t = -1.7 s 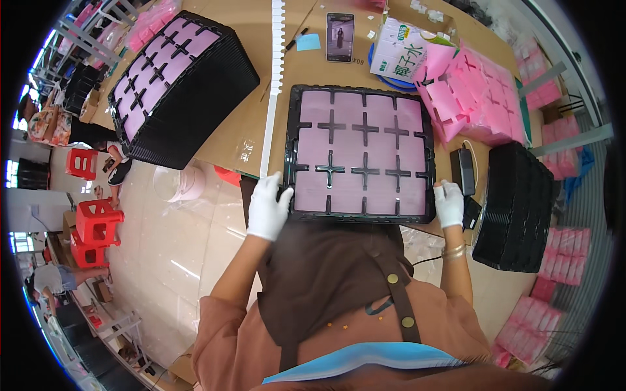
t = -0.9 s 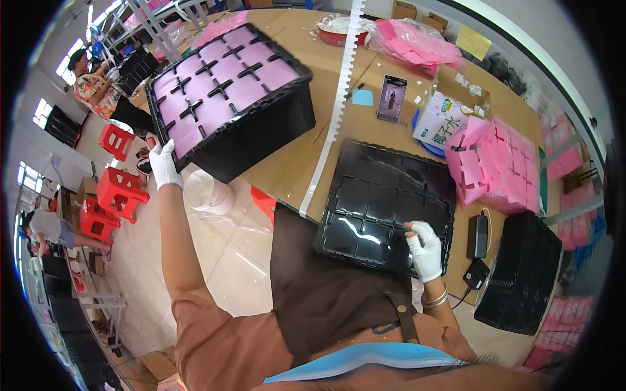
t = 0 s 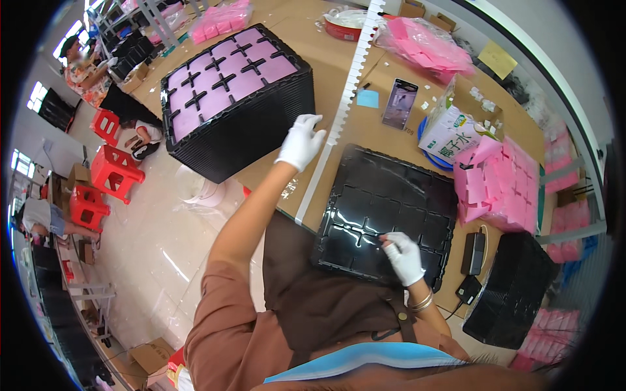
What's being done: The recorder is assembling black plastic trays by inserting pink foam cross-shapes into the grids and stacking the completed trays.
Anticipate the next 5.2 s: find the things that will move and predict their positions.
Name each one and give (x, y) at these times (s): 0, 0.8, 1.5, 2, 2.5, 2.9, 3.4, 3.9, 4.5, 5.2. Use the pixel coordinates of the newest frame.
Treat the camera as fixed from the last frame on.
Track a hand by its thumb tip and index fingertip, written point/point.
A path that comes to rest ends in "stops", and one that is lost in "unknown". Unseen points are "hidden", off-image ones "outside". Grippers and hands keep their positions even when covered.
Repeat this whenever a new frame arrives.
white strip of adhesive tabs: (343, 108) (329, 102) (328, 110) (326, 114) (345, 113) (331, 108) (350, 112) (367, 113) (338, 122) (338, 122)
left hand: (318, 129)/(314, 118) (336, 152)/(338, 159) (336, 157)/(339, 162) (337, 139)/(342, 146) (351, 151)/(354, 160) (341, 150)/(345, 154) (361, 159)/(363, 164) (370, 148)/(371, 157) (334, 216)/(328, 196) (328, 208)/(323, 194)
right hand: (385, 243)/(383, 239) (346, 180)/(350, 179) (346, 172)/(348, 170) (351, 222)/(355, 219) (360, 179)/(363, 173) (407, 184)/(410, 184) (387, 180)/(394, 172) (378, 181)/(382, 178) (428, 262)/(428, 262) (445, 203)/(446, 199)

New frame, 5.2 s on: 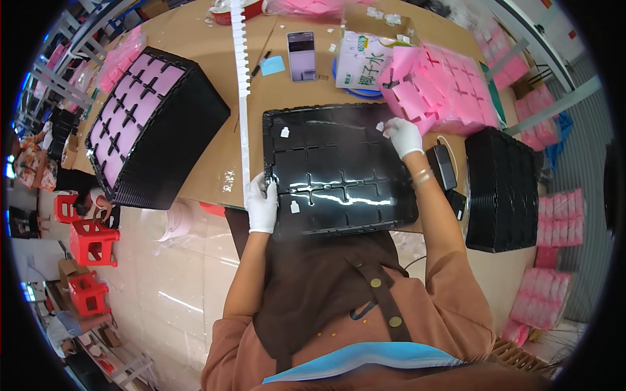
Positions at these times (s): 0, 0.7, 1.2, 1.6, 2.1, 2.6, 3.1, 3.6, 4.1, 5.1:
right hand: (389, 131)/(389, 127) (384, 125)/(383, 125) (292, 132)/(294, 131) (296, 130)/(297, 126) (297, 126)/(298, 123) (305, 141)/(307, 145) (296, 131)/(297, 132) (305, 201)/(305, 199) (301, 199)/(302, 197) (391, 25)/(391, 21)

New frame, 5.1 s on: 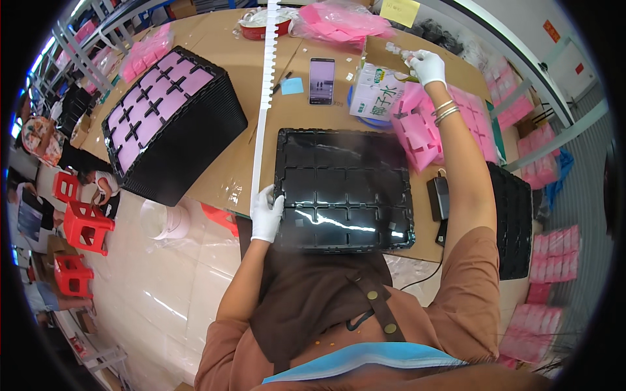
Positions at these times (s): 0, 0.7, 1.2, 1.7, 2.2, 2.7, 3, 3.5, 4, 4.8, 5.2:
pink foam sheet with cross cutouts: (418, 127) (418, 125) (418, 114) (427, 122) (426, 121) (432, 126) (432, 124) (535, 201) (387, 185) (353, 213) (354, 210)
left hand: (282, 198)/(272, 187) (278, 198)/(270, 187) (276, 199)/(268, 189) (350, 173)/(347, 157) (394, 124)/(392, 119) (423, 124)/(420, 117) (425, 131)/(428, 123) (436, 105)/(430, 100) (362, 178)/(379, 184) (311, 198)/(310, 197) (309, 185)/(312, 183)
right hand: (407, 60)/(408, 57) (426, 112)/(429, 109) (397, 127)/(404, 123) (425, 121)/(428, 117) (425, 121)/(425, 118) (441, 128)/(436, 126) (439, 131)/(439, 130) (563, 212)/(564, 206) (386, 180)/(386, 178) (415, 200)/(418, 199) (416, 195)/(417, 196)

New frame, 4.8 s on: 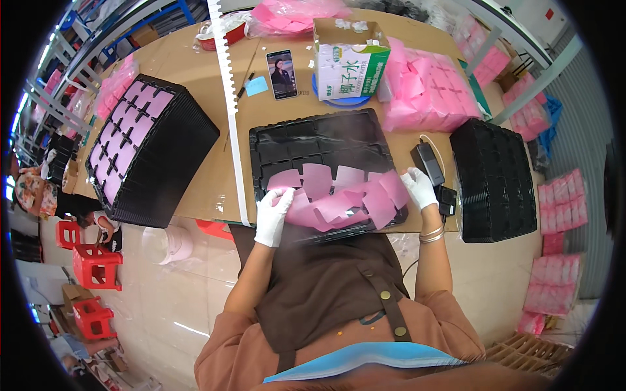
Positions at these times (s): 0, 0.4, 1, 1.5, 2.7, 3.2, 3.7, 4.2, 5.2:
pink foam sheet with cross cutouts: (337, 198) (337, 195) (325, 176) (332, 134) (325, 174) stops
left hand: (290, 192)/(290, 191) (285, 179)/(288, 177) (266, 161)/(270, 153) (262, 129)/(269, 116) (277, 197)/(251, 175) (269, 187)/(257, 171) (288, 161)/(275, 145) (280, 172)/(268, 150) (296, 200)/(282, 194)
right hand: (400, 172)/(405, 171) (399, 166)/(401, 167) (406, 164)/(405, 165) (424, 145)/(417, 141) (392, 189)/(393, 184) (401, 168)/(400, 161) (366, 126)/(367, 121) (366, 128)/(368, 123) (365, 188)/(362, 168)

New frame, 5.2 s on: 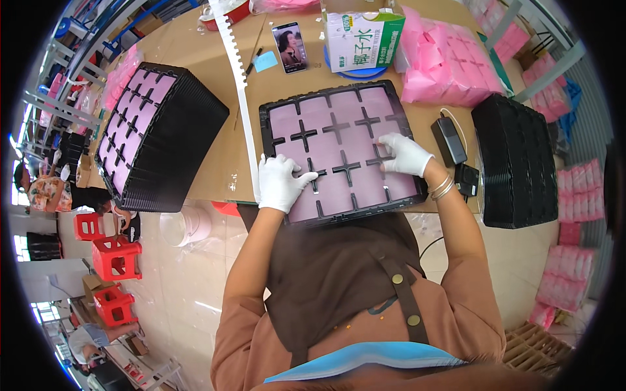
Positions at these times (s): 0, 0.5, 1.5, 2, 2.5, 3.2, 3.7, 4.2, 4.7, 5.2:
black plastic grid tray: (340, 150) (340, 150) (334, 152) (127, 127) (136, 122) stops
pink foam sheet with cross cutouts: (340, 150) (340, 150) (334, 152) (127, 127) (136, 122) stops
white strip of adhesive tabs: (242, 96) (242, 96) (242, 96) (242, 96) (242, 96) (222, 32) (208, 73) (224, 98) (244, 77) (233, 80)
left hand: (311, 177)/(296, 171) (306, 215)/(314, 196) (262, 216)/(248, 204) (106, 190)/(106, 188) (123, 161)/(112, 156) (226, 94)/(233, 98) (208, 217)/(213, 219) (217, 266)/(222, 266) (202, 261)/(201, 248) (204, 166)/(214, 152)
right hand: (384, 164)/(381, 143) (396, 205)/(397, 173) (434, 165)/(438, 160) (378, 198)/(378, 189) (373, 189)/(372, 181) outside outside outside outside (260, 176)/(258, 172)

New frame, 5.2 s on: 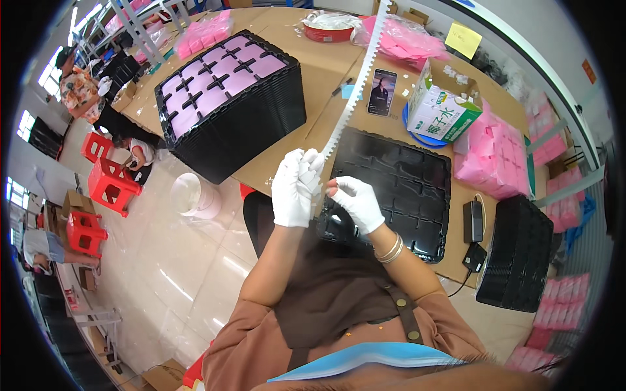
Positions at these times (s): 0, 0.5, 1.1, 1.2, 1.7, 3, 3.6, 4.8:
white strip of adhesive tabs: (352, 103) (342, 108) (337, 106) (333, 107) (338, 113) (349, 120) (355, 125) (358, 130)
left hand: (292, 159)/(302, 151) (290, 167)/(299, 161) (289, 171)/(298, 169) (290, 171)/(299, 170) (299, 178)/(307, 173) (308, 184)/(313, 180) (335, 190)/(342, 188) (340, 212)/(342, 207)
right hand: (331, 191)/(328, 186) (323, 197)/(324, 193) (369, 148)/(372, 144) (367, 148)/(370, 141) (330, 204)/(332, 202) (420, 176)/(420, 175) (355, 207)/(357, 199) (437, 228)/(436, 228)

